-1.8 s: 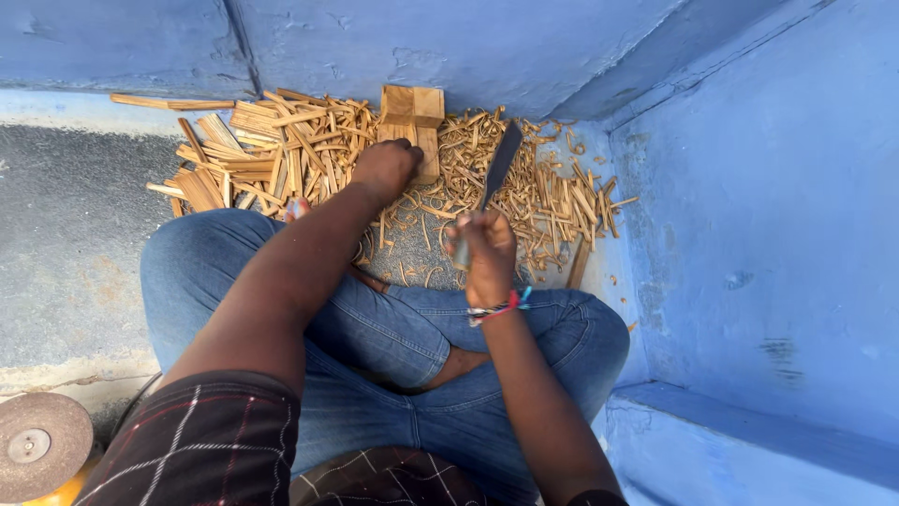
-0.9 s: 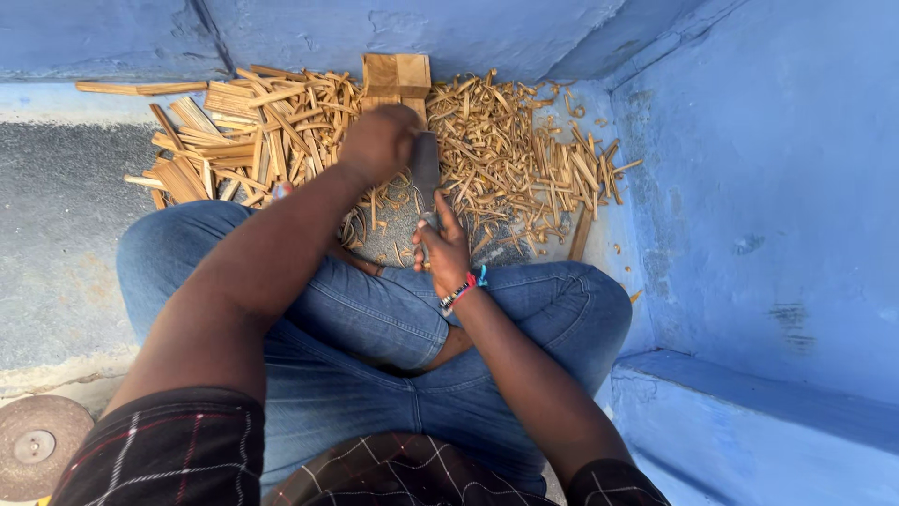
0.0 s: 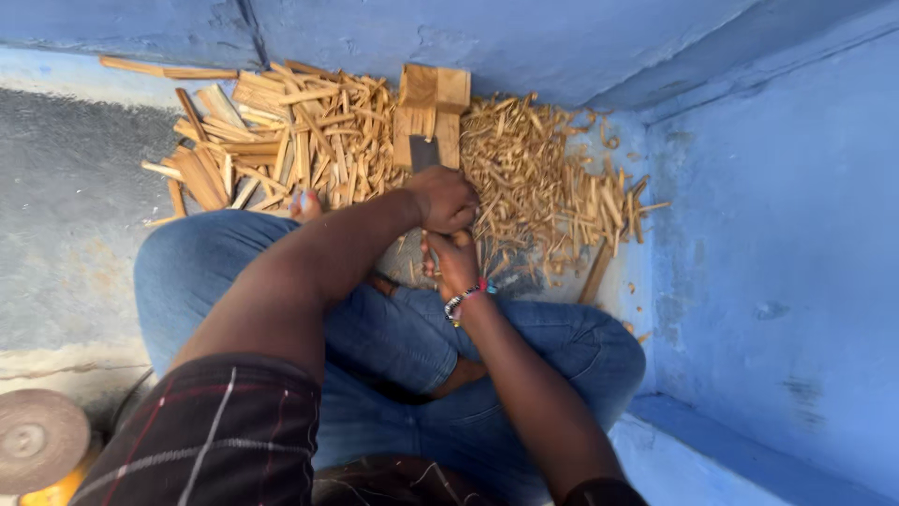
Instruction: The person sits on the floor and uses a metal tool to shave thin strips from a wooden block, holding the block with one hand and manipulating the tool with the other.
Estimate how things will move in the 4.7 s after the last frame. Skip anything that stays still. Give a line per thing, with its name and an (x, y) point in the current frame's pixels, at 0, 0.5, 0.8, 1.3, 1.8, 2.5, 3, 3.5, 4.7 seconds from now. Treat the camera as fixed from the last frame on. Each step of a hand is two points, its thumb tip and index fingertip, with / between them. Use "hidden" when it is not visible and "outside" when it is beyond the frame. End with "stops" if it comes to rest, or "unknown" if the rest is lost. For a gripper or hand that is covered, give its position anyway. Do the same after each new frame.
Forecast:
wide flat metal chisel: (430, 194) (431, 193) (428, 195) (433, 194) (430, 196) (429, 188) (433, 190) (538, 190) (448, 206)
thin wooden strip: (426, 122) (426, 122) (426, 122) (426, 122) (426, 122) (426, 122) (415, 116) (405, 109) (421, 128)
left hand: (472, 222)/(465, 219) (470, 211)/(462, 206) (474, 203)/(465, 205) (468, 208)/(474, 203) (479, 199)/(470, 203) (473, 192)/(460, 195) (480, 167)/(469, 169) (383, 123)/(399, 107) (405, 166)/(408, 161)
right hand: (426, 238)/(426, 238) (421, 235)/(426, 230) (422, 231)/(421, 231) (429, 230)/(433, 226) (428, 230)/(432, 221) (428, 222)/(429, 221) (429, 217)/(428, 203) (494, 205)/(503, 194) (443, 223)/(443, 211)

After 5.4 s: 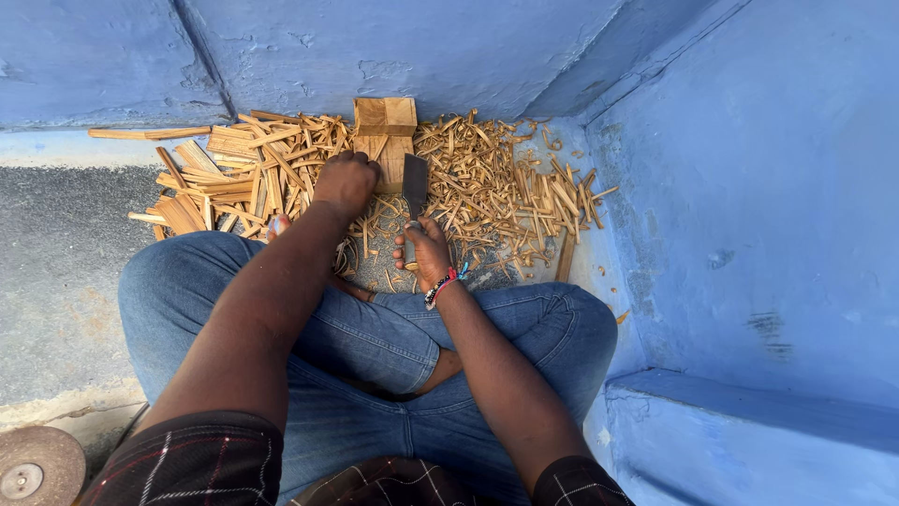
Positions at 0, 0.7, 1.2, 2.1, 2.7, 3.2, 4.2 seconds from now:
wide flat metal chisel: (414, 211) (412, 212) (411, 229) (399, 198) (413, 180) (422, 206) (404, 224)
thin wooden strip: (379, 148) (381, 148) (388, 148) (388, 148) (368, 102) (378, 153) (380, 147)
left hand: (365, 182)/(369, 174) (380, 185)/(381, 179) (435, 216)/(438, 211) (435, 199)/(432, 201) (358, 104)/(367, 86) (372, 184)/(377, 180) (439, 222)/(433, 225)
right hand: (406, 226)/(407, 222) (403, 237)/(423, 207) (401, 256)/(407, 245) (392, 226)/(399, 231) (405, 204)/(421, 178) (418, 218)/(427, 204) (403, 254)/(404, 249)

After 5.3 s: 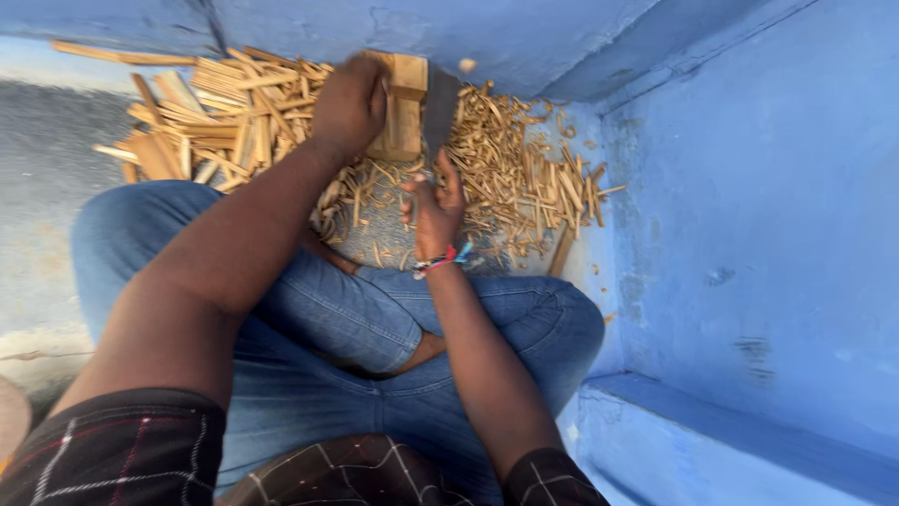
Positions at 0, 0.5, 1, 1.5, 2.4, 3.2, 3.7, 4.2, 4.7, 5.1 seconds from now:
wide flat metal chisel: (430, 152) (420, 190) (417, 205) (405, 202) (402, 153) (426, 190) (407, 201) (397, 188) (393, 160) (391, 164)
left hand: (377, 85)/(383, 79) (377, 151)/(385, 143) (384, 157)/(388, 136) (441, 212)/(445, 211) (433, 112)/(431, 118) (382, 146)/(389, 138) (437, 196)/(435, 197) (435, 182)/(434, 183) (434, 151)/(432, 152) (427, 159)/(430, 157)
right hand: (418, 179)/(439, 157) (413, 207)/(425, 186) (412, 221)/(424, 198) (400, 238)/(403, 234) (392, 184)/(392, 167) (416, 206)/(428, 188) (396, 233)/(403, 220) (392, 221)/(397, 219) (387, 187)/(388, 183) (380, 189)/(385, 190)

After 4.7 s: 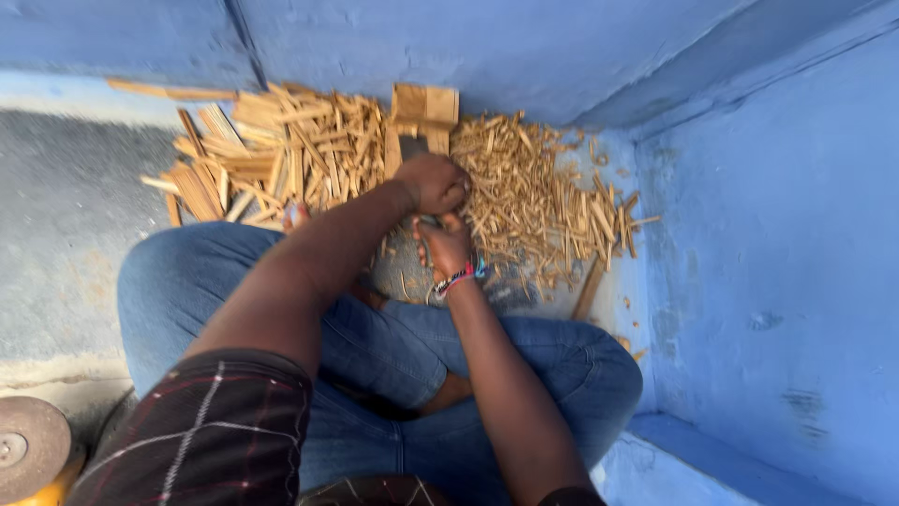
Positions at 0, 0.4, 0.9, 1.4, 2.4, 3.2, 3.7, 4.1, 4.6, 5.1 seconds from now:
wide flat metal chisel: (421, 194) (419, 198) (425, 198) (454, 213) (436, 237) (435, 193) (459, 206) (453, 228) (433, 230) (421, 201)
thin wooden strip: (417, 131) (417, 131) (418, 137) (418, 144) (420, 156) (418, 150) (416, 146) (424, 151) (416, 154) hidden
left hand: (461, 186)/(459, 186) (454, 193)/(457, 191) (434, 140)/(439, 138) (412, 177)/(417, 173) (477, 236)/(468, 242) (457, 158)/(463, 155) (408, 184)/(416, 164) (409, 179)/(417, 173) (472, 230)/(473, 231) (465, 196)/(466, 198)
right hand: (415, 220)/(416, 215) (408, 222)/(413, 222) (417, 215)/(429, 194) (441, 226)/(458, 205) (432, 268)/(435, 263) (424, 209)/(427, 201) (451, 218)/(464, 198) (446, 243)/(462, 219) (427, 257)/(427, 256) (420, 229)/(421, 229)

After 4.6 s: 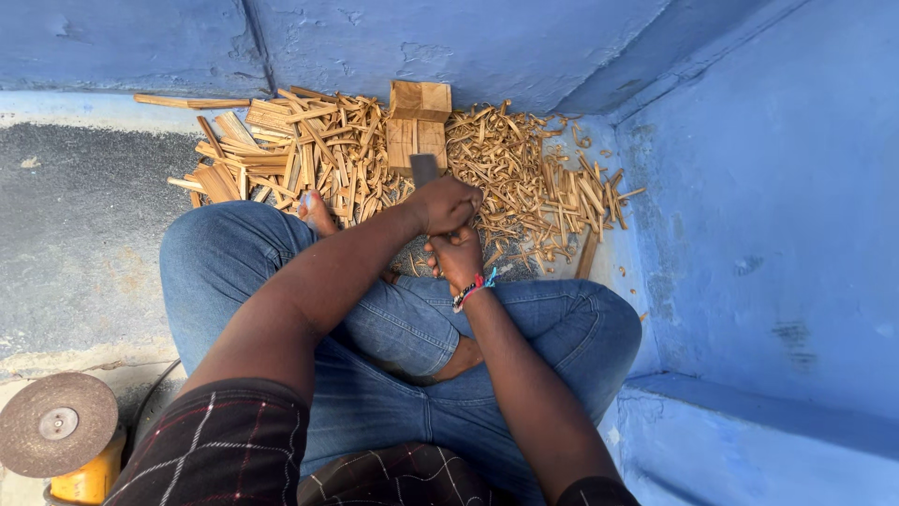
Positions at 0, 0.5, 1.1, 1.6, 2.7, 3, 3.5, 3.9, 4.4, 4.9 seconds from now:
wide flat metal chisel: (434, 209) (421, 185) (449, 170) (436, 189) (438, 191) (434, 179) (418, 182) (423, 181) (418, 188) (417, 188)
thin wooden strip: (414, 138) hidden hidden (431, 106) (481, 141) hidden hidden hidden hidden hidden
left hand: (470, 207)/(471, 209) (462, 178)/(463, 181) (416, 113)/(405, 97) (417, 108)/(426, 98) (468, 135)/(480, 125) (472, 181)/(478, 177) (562, 171)/(567, 136) (274, 98)/(274, 82) (278, 110)/(289, 98) (307, 91)/(313, 80)
right hand: (429, 237)/(429, 236) (421, 211)/(422, 211) (441, 190)/(455, 166) (432, 209)/(440, 186) (429, 205)/(441, 180) (422, 204)/(427, 189) (413, 201)/(430, 183) (410, 205)/(418, 192) (410, 213)/(420, 197) (406, 208)/(410, 198)

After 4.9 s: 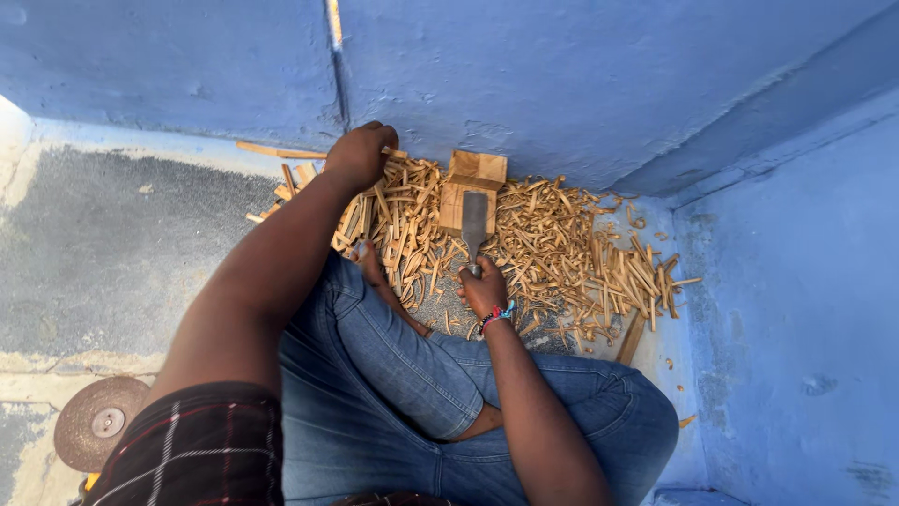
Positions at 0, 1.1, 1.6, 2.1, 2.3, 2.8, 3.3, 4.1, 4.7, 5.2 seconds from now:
wide flat metal chisel: (473, 250) (486, 245) (484, 245) (484, 249) (485, 249) (494, 256) (495, 264) (494, 268) (499, 280) (493, 274)
thin wooden strip: (395, 152) (455, 182) (459, 196) (467, 195) (473, 200) (477, 197) (474, 193) (479, 195) (472, 197) (472, 197)
left hand: (386, 157)/(391, 148) (459, 197)/(450, 187) (459, 197)/(460, 184) (459, 230)/(467, 223) (461, 228)/(467, 224) (473, 226)/(475, 215) (470, 224)/(470, 216) (475, 224)/(479, 198) (483, 241)/(491, 223) (462, 224)/(471, 216)
right hand: (460, 269)/(465, 259) (475, 256)/(481, 249) (474, 257)/(485, 250) (473, 260)/(484, 251) (473, 262)/(483, 253) (479, 273)/(498, 254) (483, 285)/(503, 263) (482, 291)/(502, 264) (487, 303)/(505, 277) (482, 298)/(501, 271)

